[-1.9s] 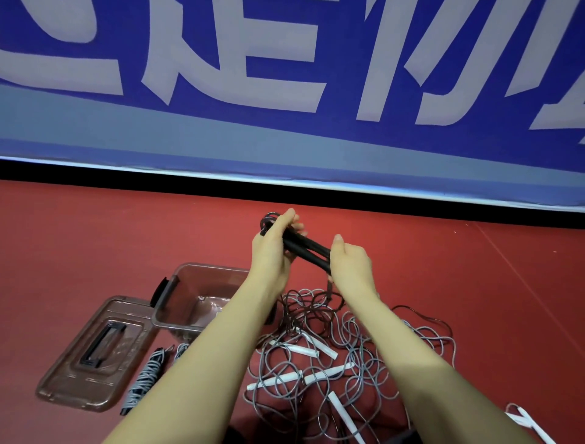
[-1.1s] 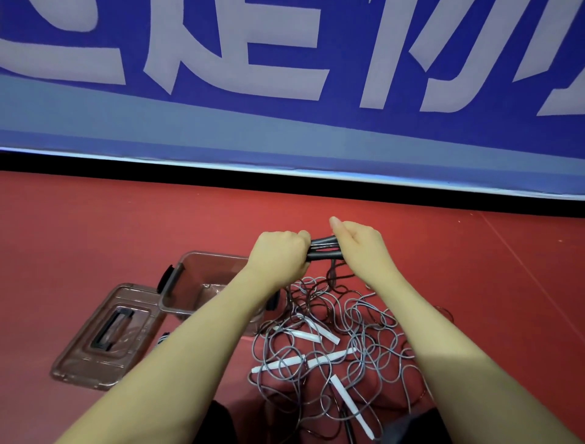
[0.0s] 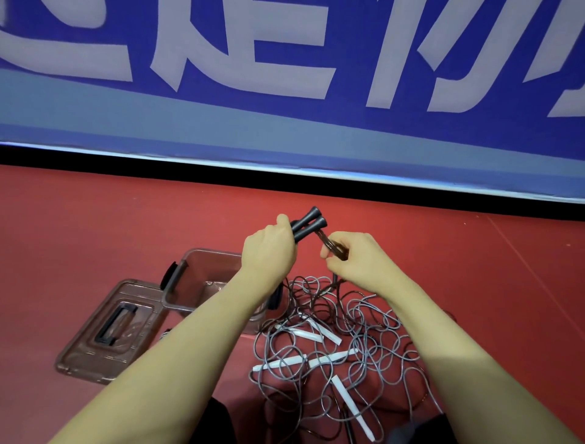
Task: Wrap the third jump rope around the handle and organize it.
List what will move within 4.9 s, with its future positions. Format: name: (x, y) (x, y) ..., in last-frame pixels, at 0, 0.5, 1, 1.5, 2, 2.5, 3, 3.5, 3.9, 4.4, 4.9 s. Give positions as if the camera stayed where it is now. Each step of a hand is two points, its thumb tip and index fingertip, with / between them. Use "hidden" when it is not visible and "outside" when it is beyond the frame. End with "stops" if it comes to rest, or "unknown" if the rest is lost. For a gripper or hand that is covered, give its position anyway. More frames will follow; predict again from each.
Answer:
black jump rope: (302, 229) (315, 258) (328, 240) (297, 220) (318, 266) (332, 248) (312, 221) (309, 246) (322, 278) (335, 253) (315, 219)
left hand: (287, 232)/(280, 224) (300, 252)/(300, 243) (318, 241)/(315, 225) (279, 231)/(274, 223) (300, 254)/(306, 245) (318, 253)/(319, 238) (304, 233)/(295, 226) (284, 244)/(286, 236) (304, 259)/(308, 248) (325, 248)/(322, 238) (299, 231)/(294, 219)
right hand: (329, 256)/(321, 257) (331, 224)/(344, 229) (345, 244)/(342, 244) (320, 256)/(322, 263) (324, 231)/(340, 222) (344, 243)/(345, 237) (318, 261)/(321, 265) (328, 243)/(318, 235) (325, 250)/(340, 241) (347, 247)/(346, 248) (323, 267)/(324, 269)

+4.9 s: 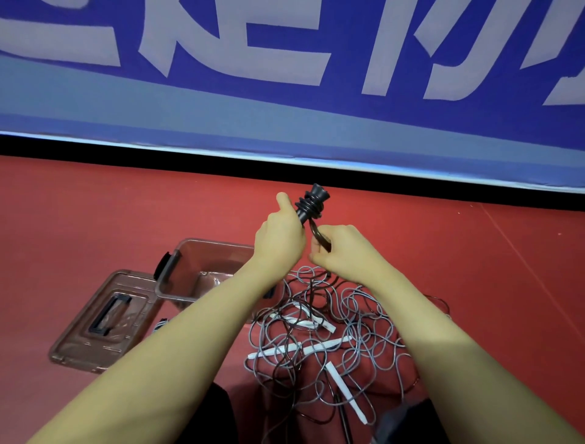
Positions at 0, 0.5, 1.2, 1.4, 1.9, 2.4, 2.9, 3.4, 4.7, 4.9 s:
black jump rope: (308, 207) (305, 235) (314, 257) (320, 253) (299, 195) (298, 234) (317, 267) (311, 194) (312, 260) (312, 266)
left hand: (292, 218)/(287, 207) (277, 236)/(278, 230) (297, 235)/(287, 243) (308, 225)/(297, 233) (283, 206)/(272, 194) (274, 229)/(274, 221) (288, 265)/(289, 258) (311, 213)/(299, 193) (287, 253)/(278, 254) (300, 246)/(287, 251)
right hand: (316, 255)/(317, 256) (321, 227)/(312, 215) (319, 223)/(335, 244) (322, 220)/(345, 236) (311, 234)/(321, 239) (315, 227)/(301, 220) (315, 227)/(339, 229) (310, 227)/(323, 227) (312, 229)/(325, 238) (308, 228)/(326, 237)

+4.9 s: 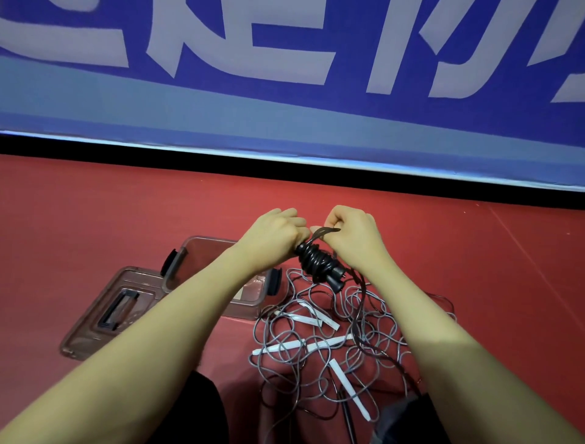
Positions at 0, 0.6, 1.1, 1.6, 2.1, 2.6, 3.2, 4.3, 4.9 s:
black jump rope: (315, 262) (299, 180) (294, 215) (310, 251) (310, 258) (308, 279) (303, 189) (307, 253) (309, 261)
left hand: (304, 241)/(292, 247) (302, 195)/(287, 190) (273, 222)/(268, 215) (289, 232)/(282, 226) (264, 264)/(277, 255) (299, 248)/(292, 254) (303, 209)/(294, 203) (286, 227)/(284, 224) (283, 245)/(279, 249)
right hand: (312, 225)/(330, 233) (313, 217)/(328, 223) (309, 242)/(302, 243) (317, 225)/(316, 224) (327, 226)/(338, 233) (319, 222)/(339, 233) (319, 235)/(325, 235) (321, 227)/(313, 228) (325, 228)/(340, 237)

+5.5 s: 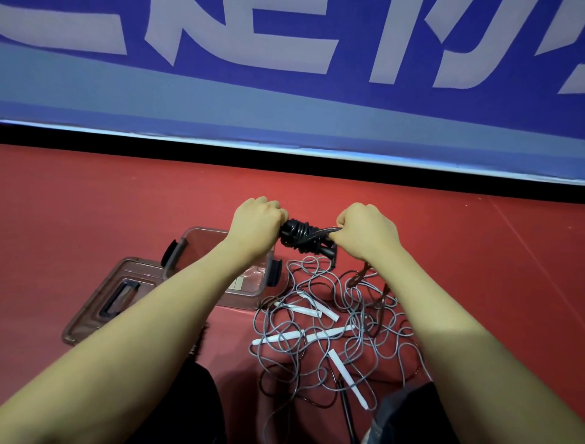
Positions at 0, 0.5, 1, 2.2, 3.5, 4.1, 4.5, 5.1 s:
black jump rope: (301, 235) (319, 270) (308, 184) (312, 244) (310, 194) (292, 203) (293, 187) (308, 253)
left hand: (261, 244)/(269, 237) (304, 242)/(296, 249) (296, 200)/(297, 210) (271, 255)/(279, 239) (296, 220)/(295, 173) (274, 214)/(270, 194) (284, 208)/(283, 187) (293, 247)/(309, 246)
right hand: (336, 230)/(350, 238) (343, 215)/(346, 224) (323, 206)/(335, 210) (320, 229)/(307, 234) (319, 213)/(322, 225) (308, 217)/(307, 222) (310, 226)/(316, 237) (329, 235)/(329, 238)

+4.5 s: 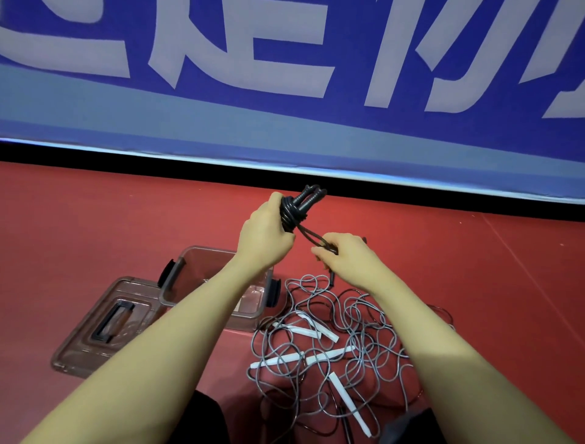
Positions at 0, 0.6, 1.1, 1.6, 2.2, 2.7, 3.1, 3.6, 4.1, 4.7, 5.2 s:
black jump rope: (294, 211) (310, 276) (307, 267) (296, 249) (293, 234) (292, 225) (292, 224) (294, 216) (309, 237) (310, 276) (294, 246)
left hand: (286, 231)/(285, 211) (294, 270)/(311, 268) (285, 261)/(295, 246) (277, 257)/(289, 227) (269, 245)/(278, 214) (272, 239)/(280, 202) (274, 238)/(276, 210) (280, 233)/(282, 201) (298, 257)/(316, 238) (287, 275)/(301, 273) (277, 258)/(272, 241)
right hand: (312, 248)/(318, 259) (330, 257)/(330, 261) (308, 253)/(318, 253) (303, 233)/(313, 251) (302, 238)/(314, 250) (318, 228)/(320, 251) (320, 239)/(331, 254) (338, 250)/(333, 251) (351, 251)/(333, 255) (355, 242)/(344, 245) (312, 237)/(316, 239)

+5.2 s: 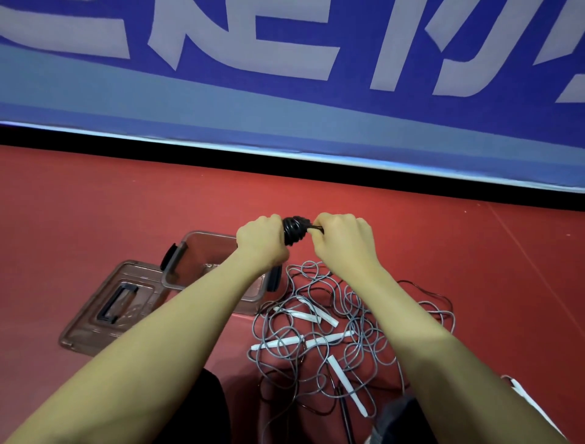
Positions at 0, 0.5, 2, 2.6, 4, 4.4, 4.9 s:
black jump rope: (293, 230) (296, 205) (312, 219) (319, 213) (328, 201) (318, 205) (317, 209)
left hand: (277, 241)/(272, 225) (286, 223)/(295, 183) (317, 181)/(308, 198) (334, 224)/(312, 198) (325, 217)/(317, 168) (318, 222)/(319, 181) (311, 223)/(312, 198)
right hand: (312, 220)/(316, 223) (322, 219)/(308, 226) (326, 207)/(325, 194) (333, 207)/(336, 204) (338, 202)/(330, 193) (330, 209)/(320, 195) (333, 198)/(334, 191)

